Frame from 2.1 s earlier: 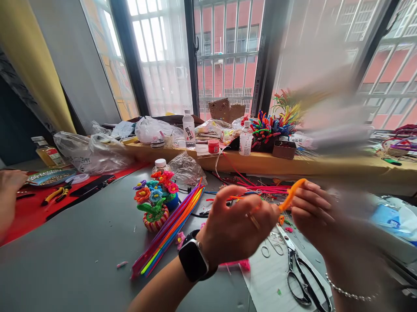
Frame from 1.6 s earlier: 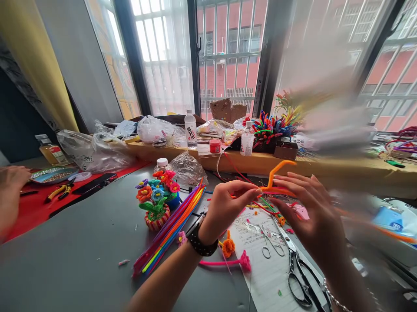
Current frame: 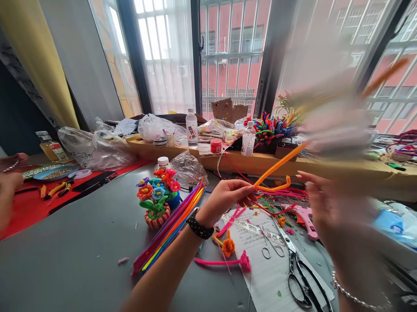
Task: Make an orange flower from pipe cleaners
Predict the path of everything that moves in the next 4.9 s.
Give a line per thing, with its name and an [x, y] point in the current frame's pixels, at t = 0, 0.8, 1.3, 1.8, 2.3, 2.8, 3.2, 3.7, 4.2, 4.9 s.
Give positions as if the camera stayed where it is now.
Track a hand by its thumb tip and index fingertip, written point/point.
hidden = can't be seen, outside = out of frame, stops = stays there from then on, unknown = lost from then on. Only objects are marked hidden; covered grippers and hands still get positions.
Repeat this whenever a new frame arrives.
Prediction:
orange pipe cleaner: [261, 182] [264, 201] [267, 214] [257, 188] [273, 193] [264, 201] [265, 205] [270, 212] [274, 220] [255, 184]
left hand: [258, 187]/[258, 195] [254, 197]/[256, 200] [257, 216]/[263, 215] [248, 186]/[249, 186] [254, 197]/[256, 197] [257, 196]/[258, 198] [256, 204]/[259, 205] [261, 213]/[261, 214] [268, 220]/[268, 224] [249, 187]/[252, 187]
right hand: [301, 193]/[294, 175] [267, 217]/[267, 219] [272, 200]/[272, 213] [258, 215]/[263, 233] [301, 189]/[289, 189] [277, 207]/[264, 196] [278, 223]/[267, 217] [279, 213]/[280, 215] [278, 203]/[279, 208] [257, 212]/[254, 221]

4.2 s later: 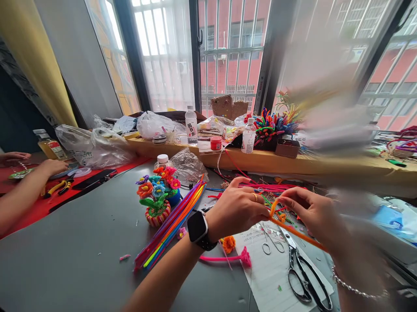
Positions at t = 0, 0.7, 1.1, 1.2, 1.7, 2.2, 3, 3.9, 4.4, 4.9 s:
orange pipe cleaner: [274, 217] [255, 181] [269, 205] [270, 209] [272, 194] [259, 191] [269, 186] [282, 222] [268, 198] [243, 173]
left hand: [268, 217]/[268, 220] [249, 184]/[252, 184] [256, 195]/[258, 200] [259, 199]/[260, 205] [265, 193]/[267, 192] [253, 187]/[258, 189] [261, 186]/[265, 189] [275, 221]/[278, 224] [265, 201]/[264, 203] [243, 180]/[244, 181]
right hand: [279, 200]/[280, 204] [258, 209]/[254, 217] [278, 197]/[285, 217] [280, 195]/[287, 215] [274, 209]/[279, 224] [254, 212]/[259, 232] [275, 199]/[279, 215] [283, 203]/[295, 221] [287, 198]/[281, 180] [304, 193]/[295, 183]

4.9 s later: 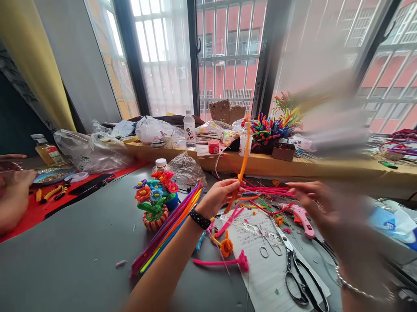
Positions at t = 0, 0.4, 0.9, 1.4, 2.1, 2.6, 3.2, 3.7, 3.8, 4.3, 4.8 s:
orange pipe cleaner: [240, 177] [265, 199] [264, 196] [261, 195] [256, 251] [260, 196] [256, 193] [266, 221] [266, 221] [250, 189] [263, 192]
left hand: [240, 183]/[241, 185] [260, 205]/[264, 209] [264, 206]/[263, 210] [256, 201]/[259, 199] [255, 244]/[258, 259] [256, 203]/[259, 209] [251, 196]/[253, 197] [259, 220]/[261, 225] [260, 222]/[260, 224] [246, 192]/[246, 195] [260, 193]/[258, 206]
right hand: [298, 196]/[290, 187] [265, 202]/[261, 205] [264, 200]/[262, 207] [263, 208]/[260, 209] [266, 242]/[275, 259] [270, 197]/[276, 218] [255, 209]/[263, 224] [268, 208]/[279, 225] [267, 206]/[278, 224] [278, 204]/[274, 212] [261, 199]/[258, 197]

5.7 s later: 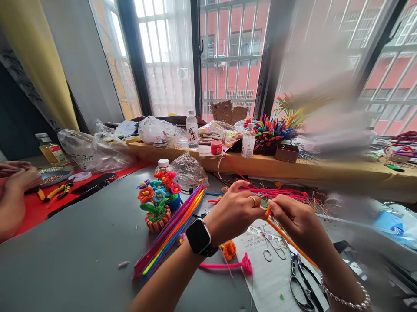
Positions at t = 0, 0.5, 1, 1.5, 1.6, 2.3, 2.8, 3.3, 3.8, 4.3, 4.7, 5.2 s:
orange pipe cleaner: [268, 218] [270, 218] [260, 196] [252, 183] [263, 193] [258, 189] [264, 192] [271, 210] [272, 230] [264, 212] [263, 193] [265, 204]
left hand: [259, 210]/[261, 218] [261, 213]/[264, 221] [254, 198]/[257, 200] [250, 189]/[252, 193] [263, 198]/[263, 204] [253, 193]/[257, 194] [263, 196]/[265, 201] [266, 208]/[267, 208] [267, 222]/[269, 230] [261, 202]/[266, 204] [269, 198]/[263, 194] [271, 201]/[271, 207]
right hand: [271, 205]/[278, 220] [272, 204]/[280, 220] [296, 209]/[294, 216] [273, 205]/[263, 194] [266, 201]/[260, 186] [269, 206]/[272, 219] [266, 202]/[266, 210] [274, 202]/[285, 217] [277, 221]/[286, 238] [271, 204]/[274, 220] [276, 194]/[271, 208] [275, 198]/[272, 205]

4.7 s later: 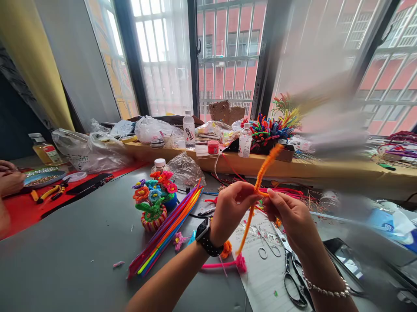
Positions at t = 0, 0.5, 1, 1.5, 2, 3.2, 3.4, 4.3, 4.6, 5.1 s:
orange pipe cleaner: [257, 192] [259, 202] [271, 210] [271, 201] [269, 196] [264, 197] [258, 206] [222, 204] [221, 203] [253, 196]
left hand: [263, 196]/[257, 192] [264, 199]/[264, 205] [269, 219]/[269, 221] [269, 208]/[266, 207] [268, 205]/[262, 202] [262, 209]/[260, 216] [263, 215]/[258, 219] [258, 206]/[253, 210] [258, 207]/[256, 209] [259, 189]/[267, 193]
right hand: [270, 192]/[265, 206] [269, 196]/[266, 204] [273, 219]/[261, 203] [269, 204]/[264, 200] [265, 203]/[264, 198] [280, 201]/[280, 188] [269, 209]/[263, 205] [268, 210]/[265, 211] [267, 211]/[266, 213] [264, 201]/[261, 202]

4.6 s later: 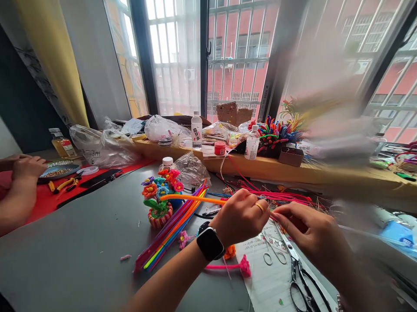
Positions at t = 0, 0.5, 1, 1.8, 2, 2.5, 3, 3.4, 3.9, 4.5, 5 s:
orange pipe cleaner: [228, 204] [261, 199] [265, 205] [263, 205] [264, 198] [262, 200] [260, 209] [266, 203] [263, 194] [261, 213] [259, 211]
left hand: [266, 210]/[264, 212] [268, 192]/[276, 197] [270, 199]/[269, 196] [264, 194]/[266, 205] [267, 194]/[269, 191] [267, 195]/[266, 198] [263, 201]/[264, 206] [267, 197]/[271, 198] [268, 196]/[269, 194] [264, 210]/[265, 215] [262, 207]/[265, 212]
right hand: [275, 215]/[273, 217] [272, 205]/[269, 205] [277, 208]/[273, 217] [265, 199]/[257, 210] [272, 197]/[264, 212] [268, 204]/[265, 208] [263, 207]/[253, 216] [269, 198]/[260, 212] [272, 206]/[260, 204] [265, 208]/[261, 223] [260, 209]/[255, 229]

